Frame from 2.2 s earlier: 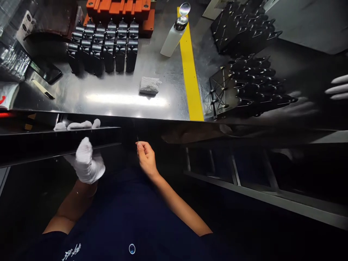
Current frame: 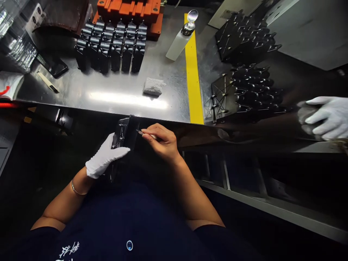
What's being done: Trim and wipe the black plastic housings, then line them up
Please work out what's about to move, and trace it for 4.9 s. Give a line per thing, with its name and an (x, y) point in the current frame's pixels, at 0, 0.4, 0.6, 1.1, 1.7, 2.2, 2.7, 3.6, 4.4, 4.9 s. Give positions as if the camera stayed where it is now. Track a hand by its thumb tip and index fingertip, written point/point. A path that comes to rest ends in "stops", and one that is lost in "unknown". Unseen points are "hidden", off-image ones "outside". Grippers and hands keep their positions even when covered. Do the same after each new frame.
black plastic housing: (123, 144) (113, 164) (112, 167) (119, 160) (125, 154) (128, 143) (130, 149) (123, 139) (120, 150) (128, 160)
slim metal trimming knife: (147, 135) (153, 141) (155, 145) (148, 130) (144, 136) (157, 142) (162, 148) (137, 142) (146, 145) (152, 152)
left hand: (130, 147)/(126, 138) (120, 157)/(125, 153) (120, 166)/(127, 159) unknown
right hand: (143, 135)/(139, 134) (150, 145)/(145, 141) (151, 149)/(145, 148) (148, 128)/(141, 127) (142, 139)/(137, 138) (152, 143)/(150, 140) (143, 157)/(159, 154) (137, 144)/(134, 143) (148, 144)/(146, 150) (146, 155)/(154, 161)

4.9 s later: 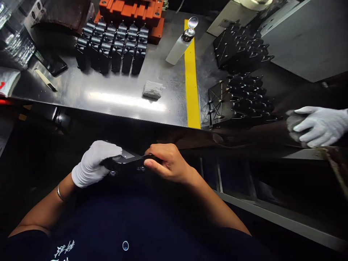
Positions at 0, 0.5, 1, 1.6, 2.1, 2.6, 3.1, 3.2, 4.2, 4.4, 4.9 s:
black plastic housing: (126, 162) (123, 161) (125, 167) (125, 159) (123, 157) (114, 140) (115, 146) (115, 146) (115, 148) (113, 148) (116, 154)
slim metal trimming knife: (150, 155) (160, 155) (147, 167) (145, 160) (142, 156) (139, 148) (135, 143) (135, 144) (142, 142) (137, 147) (138, 146)
left hand: (115, 163)/(120, 156) (114, 163)/(119, 152) (119, 169)/(124, 156) (120, 162)/(123, 151) (119, 165)/(122, 146) (113, 141)/(116, 135) (114, 145)/(118, 140) (114, 144)/(119, 141) (112, 149)/(117, 144) (111, 146)/(117, 141) (117, 162)/(123, 150)
right hand: (144, 158)/(151, 163) (141, 173)/(160, 161) (139, 192)/(149, 167) (136, 176)/(147, 161) (131, 168)/(135, 160) (135, 146)/(131, 146) (135, 146)/(133, 144) (136, 147)/(133, 146) (140, 143)/(138, 145) (136, 150)/(134, 149) (140, 146)/(136, 151)

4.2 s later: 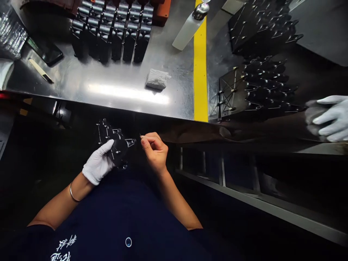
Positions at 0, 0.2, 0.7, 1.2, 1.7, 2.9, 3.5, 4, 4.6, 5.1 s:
black plastic housing: (114, 143) (113, 143) (116, 149) (112, 145) (114, 145) (120, 148) (136, 129) (113, 137) (116, 140) (120, 149)
slim metal trimming knife: (142, 137) (137, 142) (138, 140) (143, 171) (140, 159) (145, 153) (174, 142) (155, 148) (161, 142) (143, 164)
left hand: (111, 144)/(116, 139) (111, 141)/(116, 136) (116, 158)/(123, 146) (116, 157)/(121, 139) (118, 148)/(121, 145) (119, 143)/(124, 146) (117, 148)/(120, 148) (118, 138)/(121, 137) (119, 144)/(122, 138) (126, 158)/(131, 148)
right hand: (141, 138)/(139, 140) (136, 145)/(134, 145) (141, 141)/(137, 146) (133, 183)/(147, 173) (134, 166)/(146, 163) (141, 160)/(149, 161) (153, 139)/(153, 127) (142, 145)/(138, 148) (151, 138)/(152, 139) (139, 186)/(149, 170)

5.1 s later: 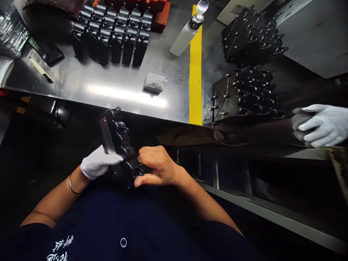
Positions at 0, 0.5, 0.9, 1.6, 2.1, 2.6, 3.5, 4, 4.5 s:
black plastic housing: (119, 148) (115, 142) (118, 144) (124, 152) (112, 139) (117, 141) (114, 143) stops
slim metal trimming knife: (140, 163) (144, 151) (145, 142) (156, 148) (135, 139) (137, 145) stops
left hand: (123, 157)/(129, 148) (121, 144)/(124, 143) (116, 140)/(120, 137) (121, 146)/(128, 146) (111, 141)/(119, 133) (114, 141)/(121, 136) (113, 144)/(120, 138) stops
right hand: (136, 185)/(146, 170) (133, 162)/(144, 154) (144, 144)/(142, 148) (145, 156)/(159, 162) (138, 139)/(132, 144) (137, 141)/(131, 147) (138, 148)/(133, 149) unknown

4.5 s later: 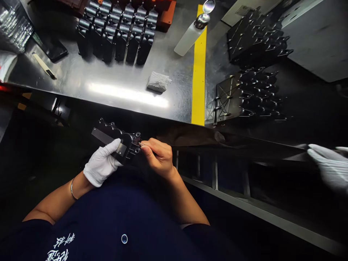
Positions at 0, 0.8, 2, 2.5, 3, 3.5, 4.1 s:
black plastic housing: (116, 141) (114, 139) (95, 132) (100, 134) (102, 134) (101, 133) (115, 142)
slim metal trimming knife: (141, 145) (137, 140) (137, 148) (152, 132) (149, 148) (150, 149) (157, 148)
left hand: (118, 142)/(124, 138) (116, 141)/(120, 138) (121, 143)/(112, 125) (123, 144)/(118, 141) (119, 153)/(120, 142) (121, 147)/(122, 142) (127, 145)/(128, 143)
right hand: (142, 146)/(136, 147) (137, 141)/(131, 141) (136, 148)/(135, 158) (147, 136)/(148, 133) (138, 142)/(136, 147) (136, 143)/(135, 148) (140, 156)/(147, 159)

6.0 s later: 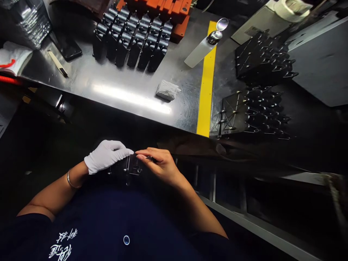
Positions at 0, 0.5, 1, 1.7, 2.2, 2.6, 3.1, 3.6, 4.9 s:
black plastic housing: (126, 165) (130, 179) (128, 166) (130, 170) (128, 165) (129, 167) (128, 171) (126, 159) (125, 154)
slim metal trimming knife: (148, 157) (145, 156) (142, 155) (144, 163) (142, 160) (144, 164) (145, 170) (144, 156) (142, 153)
left hand: (133, 150)/(127, 157) (139, 162)/(129, 167) (133, 150)/(127, 157) (137, 152)/(127, 159) (133, 147)/(123, 155) (137, 152)/(127, 158) (138, 155)/(128, 161) (130, 139)/(122, 151) (129, 132)/(124, 147)
right hand: (139, 157)/(135, 156) (139, 154)/(136, 156) (142, 155)/(143, 166) (145, 163)/(154, 175) (146, 159)/(142, 167) (146, 164)/(153, 176) (138, 182)/(152, 179) (138, 164)/(142, 159) (143, 154)/(144, 165)

